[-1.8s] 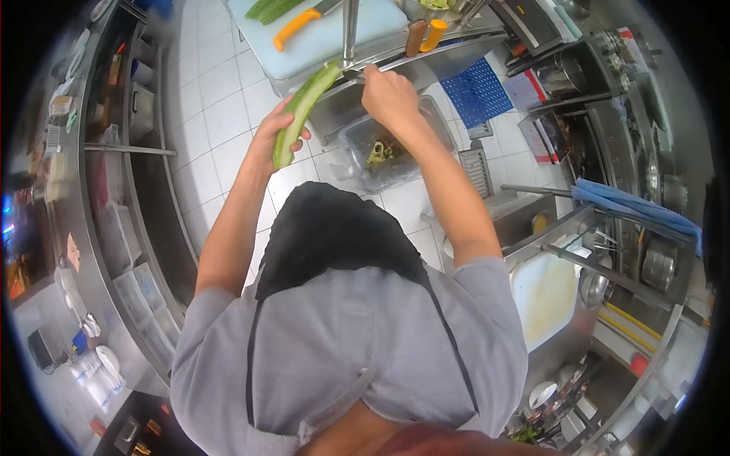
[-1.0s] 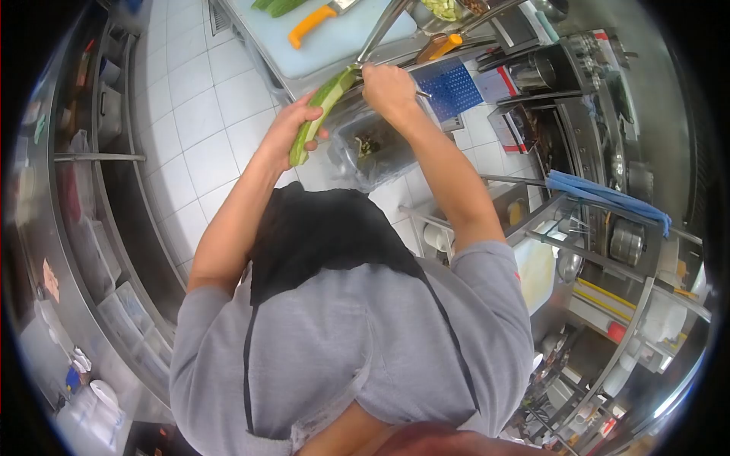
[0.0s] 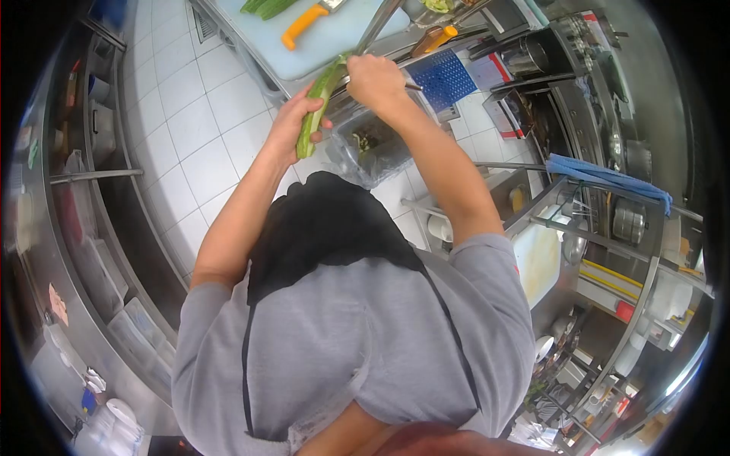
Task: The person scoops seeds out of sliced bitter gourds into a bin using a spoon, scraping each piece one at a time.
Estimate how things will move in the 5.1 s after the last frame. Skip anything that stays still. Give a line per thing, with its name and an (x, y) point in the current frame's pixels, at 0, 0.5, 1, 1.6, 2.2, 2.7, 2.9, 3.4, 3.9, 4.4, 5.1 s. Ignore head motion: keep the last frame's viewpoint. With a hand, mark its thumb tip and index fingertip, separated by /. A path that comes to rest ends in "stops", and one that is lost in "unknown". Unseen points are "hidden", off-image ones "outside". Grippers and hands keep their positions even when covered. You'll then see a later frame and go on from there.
bitter gourd half: (317, 103) (321, 101) (358, 112) (420, 115) (432, 113) (431, 102) (434, 108) (437, 98) (447, 94) (440, 86) (426, 77)
metal spoon: (381, 79) (380, 86) (412, 98) (447, 114) (475, 130) (453, 143) (467, 137) (452, 146) (452, 147) (453, 153) (455, 143)
left hand: (318, 101)/(325, 81) (320, 100)/(327, 83) (343, 110)/(364, 106) (425, 109)/(426, 101) (424, 111)/(432, 103) (426, 101)/(432, 93) (430, 103)/(439, 96) (428, 98)/(437, 87) (434, 96)/(441, 83) (419, 120)/(441, 85) (434, 86)/(444, 77)
right hand: (358, 76)/(357, 74) (347, 90)/(349, 84) (418, 102)/(412, 97) (442, 126)/(447, 121) (460, 119)/(460, 115) (431, 132)/(435, 129) (446, 126)/(447, 123) (435, 135)/(434, 131) (431, 137)/(431, 132) (438, 144)/(446, 147) (457, 127)/(452, 126)

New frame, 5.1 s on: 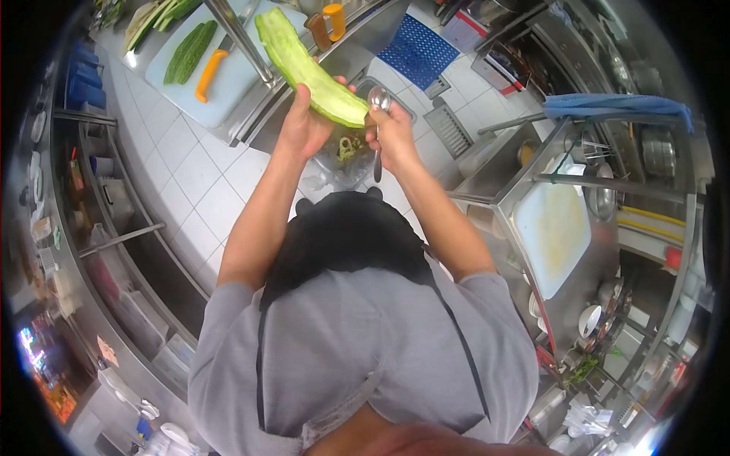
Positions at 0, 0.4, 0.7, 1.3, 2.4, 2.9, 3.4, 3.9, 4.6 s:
bitter gourd half: (303, 74) (296, 99) (295, 96) (275, 88) (305, 135) (312, 136) (313, 135) (314, 134) (324, 131)
metal spoon: (379, 123) (387, 93) (379, 97) (362, 106) (373, 93) (372, 98) (373, 104) (374, 110) (372, 117)
left hand: (292, 85)/(325, 63) (302, 91)/(327, 80) (315, 90)/(327, 85) (247, 107)/(302, 74) (318, 91)/(334, 71) (327, 94)/(339, 75) (327, 89)/(340, 73) (325, 94)/(346, 81) (323, 95)/(338, 80)
right hand: (373, 105)/(368, 107) (384, 91)/(387, 93) (380, 105)/(383, 99) (347, 95)/(348, 95) (348, 89)/(353, 77) (351, 95)/(356, 88) (351, 106)/(354, 99) (359, 105)/(361, 99) (353, 99)/(356, 92)

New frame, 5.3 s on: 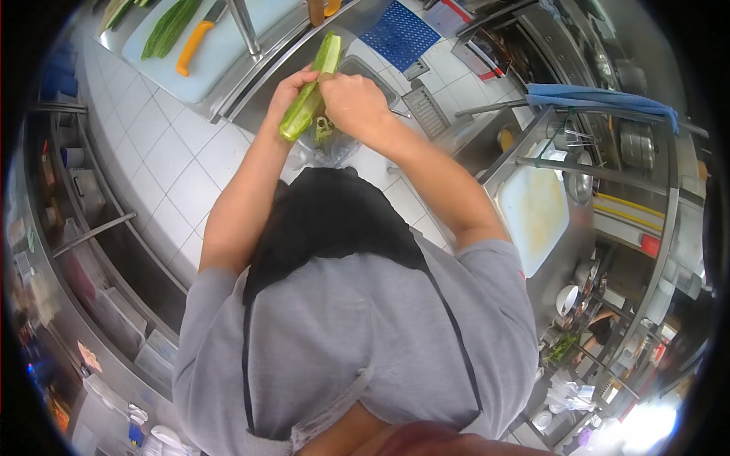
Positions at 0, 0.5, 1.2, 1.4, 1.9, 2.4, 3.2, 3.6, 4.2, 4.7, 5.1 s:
bitter gourd half: (311, 91) (322, 77) (320, 74) (318, 76) (329, 52) (331, 55) (339, 69) (325, 65) (331, 87) (335, 72) (334, 64)
metal spoon: (365, 101) (367, 106) (370, 112) (377, 89) (367, 94) (388, 100) (383, 117) (391, 96) (389, 61) (386, 91) (385, 90)
left hand: (317, 72)/(330, 59) (330, 59)/(339, 46) (321, 59)/(334, 49) (312, 62)/(331, 57) (328, 48)/(327, 28) (315, 45)/(340, 32) (339, 67)/(336, 43) (332, 84)/(322, 38) (306, 76)/(342, 76) (317, 73)/(332, 60) (312, 66)/(327, 52)
right hand: (332, 96)/(335, 89) (347, 72)/(350, 69) (342, 105)/(339, 99) (351, 84)/(352, 76) (346, 89)/(346, 82) (389, 99)/(384, 90) (358, 113)/(359, 106) (367, 90)/(380, 80) (383, 61)/(385, 48) (352, 88)/(360, 74) (350, 82)/(356, 75)

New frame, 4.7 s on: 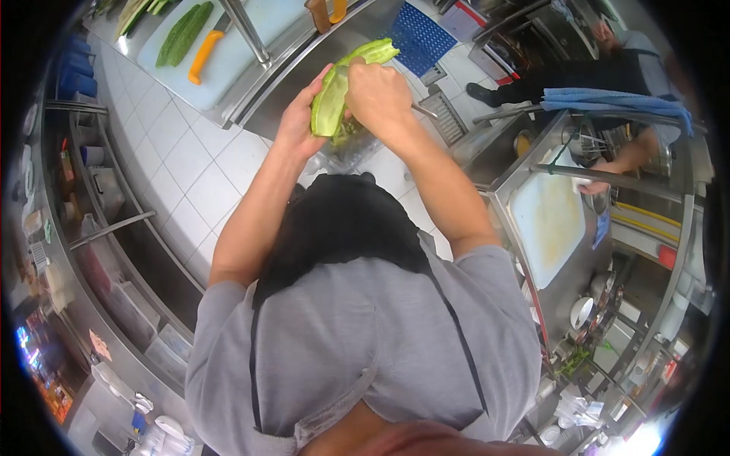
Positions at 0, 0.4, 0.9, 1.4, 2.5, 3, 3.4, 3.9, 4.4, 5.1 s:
bitter gourd half: (338, 80) (336, 72) (328, 66) (310, 68) (284, 66) (274, 61) (288, 64) (283, 62) (308, 60) outside
metal spoon: (388, 97) (387, 96) (371, 102) (338, 122) (306, 116) (313, 129) (327, 128) (367, 90) (330, 115) (282, 93)
left hand: (319, 81)/(335, 68) (314, 74)/(329, 60) (309, 66)/(325, 53) (289, 69)/(309, 65) (259, 73)/(272, 60) (244, 70)/(264, 57) (253, 67)/(276, 58) (251, 70)/(280, 72) (289, 69)/(301, 69) (165, 11)/outside
right hand: (355, 95)/(361, 81) (351, 89)/(358, 82) (337, 88)/(342, 84) (306, 119)/(306, 114) (269, 107)/(275, 105) (305, 119)/(306, 134) (313, 121)/(321, 135) (351, 85)/(365, 91) (357, 74)/(351, 79) (279, 65)/(281, 71)

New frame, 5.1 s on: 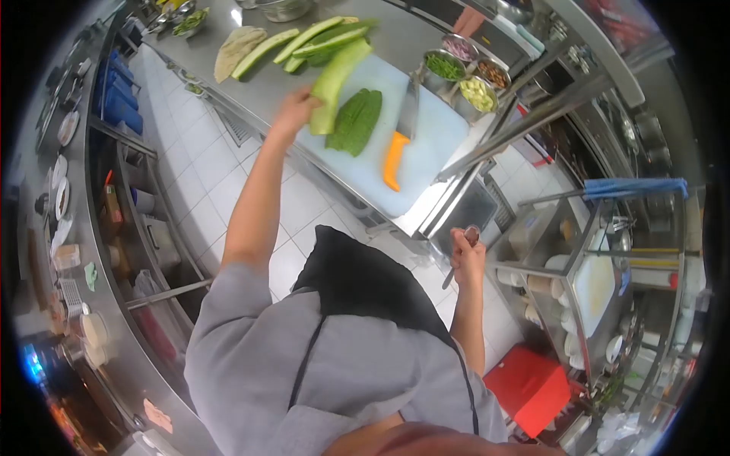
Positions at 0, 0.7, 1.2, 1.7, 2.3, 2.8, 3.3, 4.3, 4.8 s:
bitter gourd half: (261, 50) (261, 50) (272, 51) (249, 64) (371, 203) (506, 220) (509, 219) (509, 223) (498, 224)
metal spoon: (460, 258) (458, 277) (459, 263) (463, 258) (489, 247) (551, 196) (549, 193) (546, 200) (540, 212)
left hand: (320, 103)/(318, 84) (245, 73)/(229, 60) (263, 71)/(248, 69) (243, 98)/(248, 94) (340, 211)/(382, 179) (515, 199)/(520, 200) (529, 196)/(523, 183) (530, 200)/(521, 184) (523, 187)/(518, 200)
right hand: (458, 231)/(455, 232) (452, 259)/(454, 260) (450, 265)/(454, 267) (458, 247)/(457, 247) (489, 246)/(485, 241) (553, 199)/(552, 197) (551, 195)/(550, 188) (544, 200)/(543, 193) (527, 204)/(527, 198)

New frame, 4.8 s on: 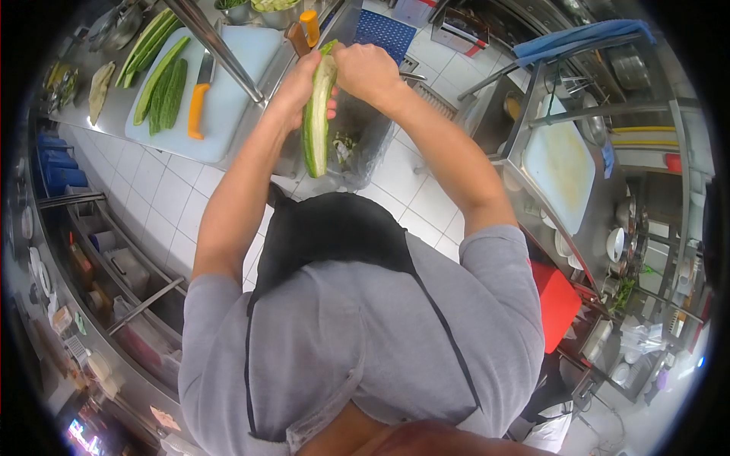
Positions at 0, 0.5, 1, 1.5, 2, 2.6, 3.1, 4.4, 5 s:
bitter gourd half: (319, 111) (313, 115) (313, 109) (312, 112) (311, 110) (320, 103) (328, 85) (353, 68) (319, 55)
metal spoon: (376, 72) (363, 80) hidden hidden hidden (363, 95) hidden hidden (375, 107)
left hand: (318, 54)/(334, 72) (317, 71)/(337, 79) (317, 81)/(329, 89) (318, 93)/(327, 83) (320, 86)/(327, 81) (324, 84)/(336, 88) (321, 85)/(330, 69) (330, 63)/(340, 55) (286, 70)/(300, 54)
right hand: (344, 69)/(346, 64) (344, 74)/(351, 75) (340, 70)/(350, 77) (342, 78)/(350, 77) (334, 79)/(341, 87) (341, 88)/(351, 94) (337, 94)/(349, 90) (319, 96)/(328, 90) (367, 102)/(373, 103)

